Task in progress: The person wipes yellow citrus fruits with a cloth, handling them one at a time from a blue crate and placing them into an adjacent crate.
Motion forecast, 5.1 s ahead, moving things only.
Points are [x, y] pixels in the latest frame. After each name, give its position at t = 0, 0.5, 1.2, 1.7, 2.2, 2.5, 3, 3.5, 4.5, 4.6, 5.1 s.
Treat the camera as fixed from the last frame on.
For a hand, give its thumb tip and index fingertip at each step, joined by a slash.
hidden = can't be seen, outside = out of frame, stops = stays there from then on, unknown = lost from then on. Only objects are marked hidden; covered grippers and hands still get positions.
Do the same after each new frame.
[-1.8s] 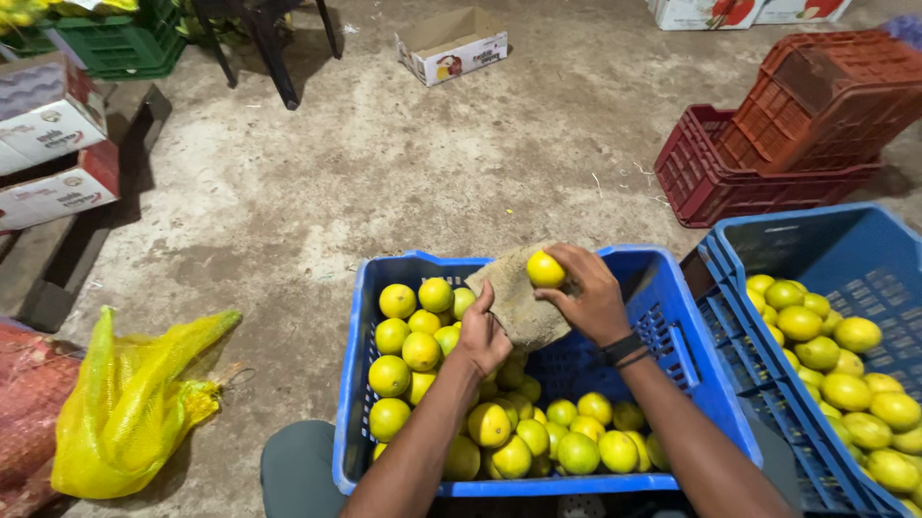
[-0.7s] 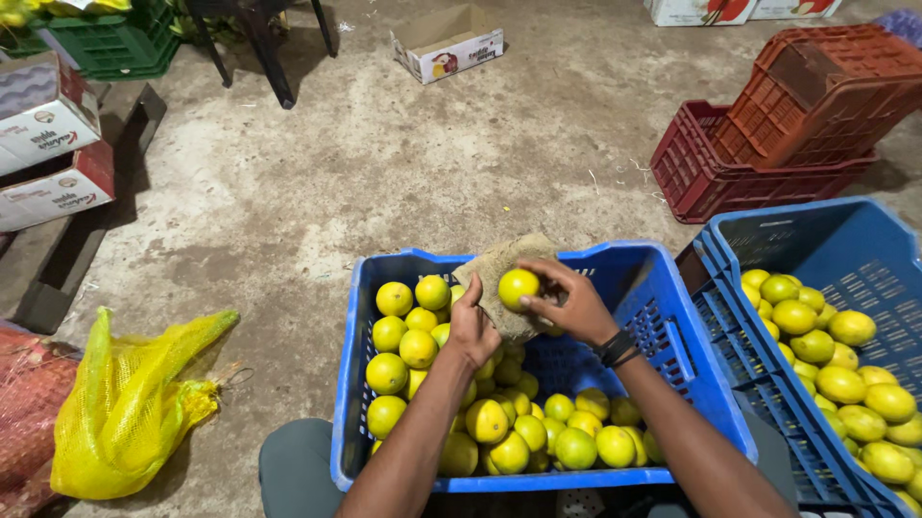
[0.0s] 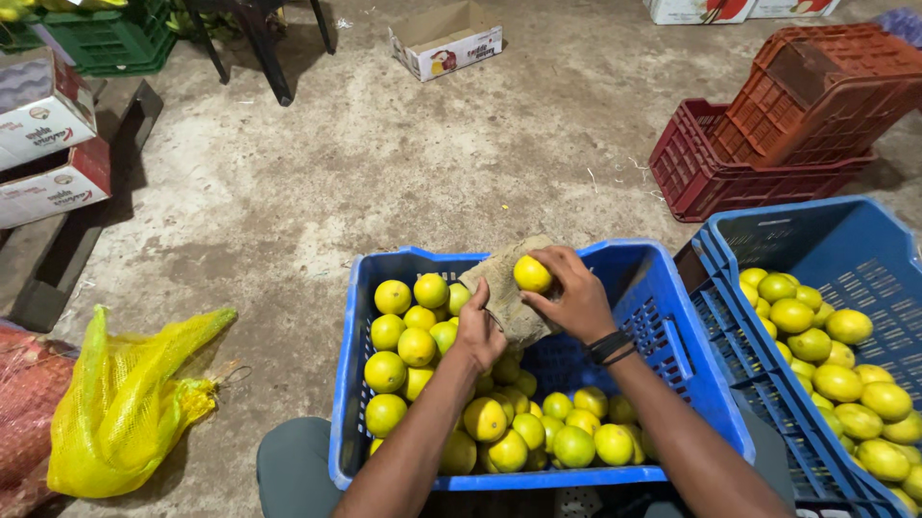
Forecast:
yellow citrus fruit: [533, 273] [541, 279] [526, 294] [526, 304] [531, 289] [526, 304] [528, 301] [626, 253] hidden hidden hidden
left hand: [480, 275]/[517, 270] [482, 276]/[519, 270] [485, 277]/[519, 270] [493, 280]/[529, 280] [496, 279]/[526, 278] [496, 278]/[531, 281] [495, 278]/[529, 276] [481, 277]/[514, 268] [451, 269]/[481, 254] [453, 269]/[483, 253] [470, 270]/[489, 260]
right hand: [520, 300]/[528, 257] [524, 301]/[546, 258] [519, 311]/[516, 268] [539, 329]/[527, 279] [528, 314]/[532, 266] [530, 324]/[522, 275] [523, 324]/[520, 278] [620, 276]/[629, 233] [528, 402]/[533, 381] [524, 400]/[518, 365] [578, 267]/[604, 238]

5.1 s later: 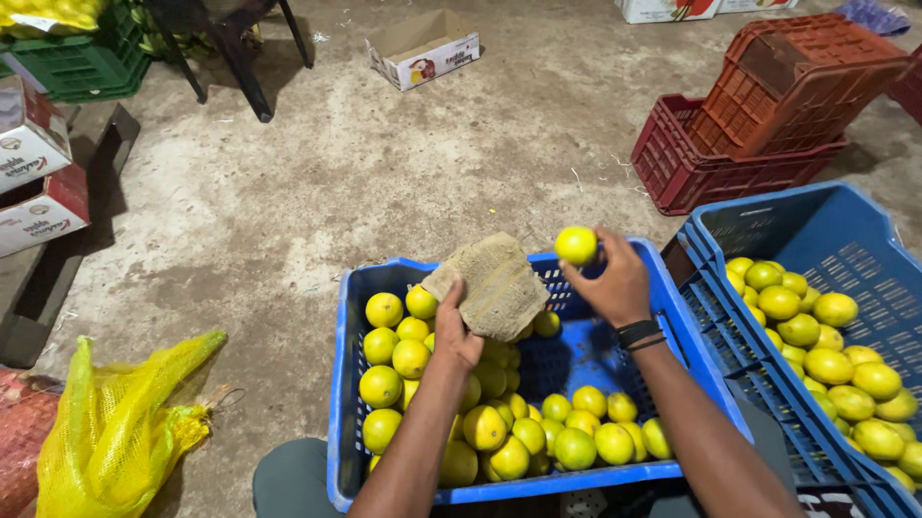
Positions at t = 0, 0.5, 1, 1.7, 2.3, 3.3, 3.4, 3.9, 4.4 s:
yellow-green citrus fruit: [576, 246] [500, 306] [491, 305] [503, 290] [504, 296] [504, 307] [506, 301] [495, 303] [494, 300]
left hand: [456, 275]/[475, 264] [473, 278]/[504, 277] [462, 283]/[497, 277] [464, 275]/[497, 266] stops
right hand: [563, 267]/[587, 237] [501, 316]/[509, 286] [500, 317]/[498, 285] [500, 314]/[503, 267] [497, 319]/[501, 271] [501, 323]/[495, 281] [506, 305]/[506, 268] [504, 315]/[497, 278] [494, 310]/[503, 274]

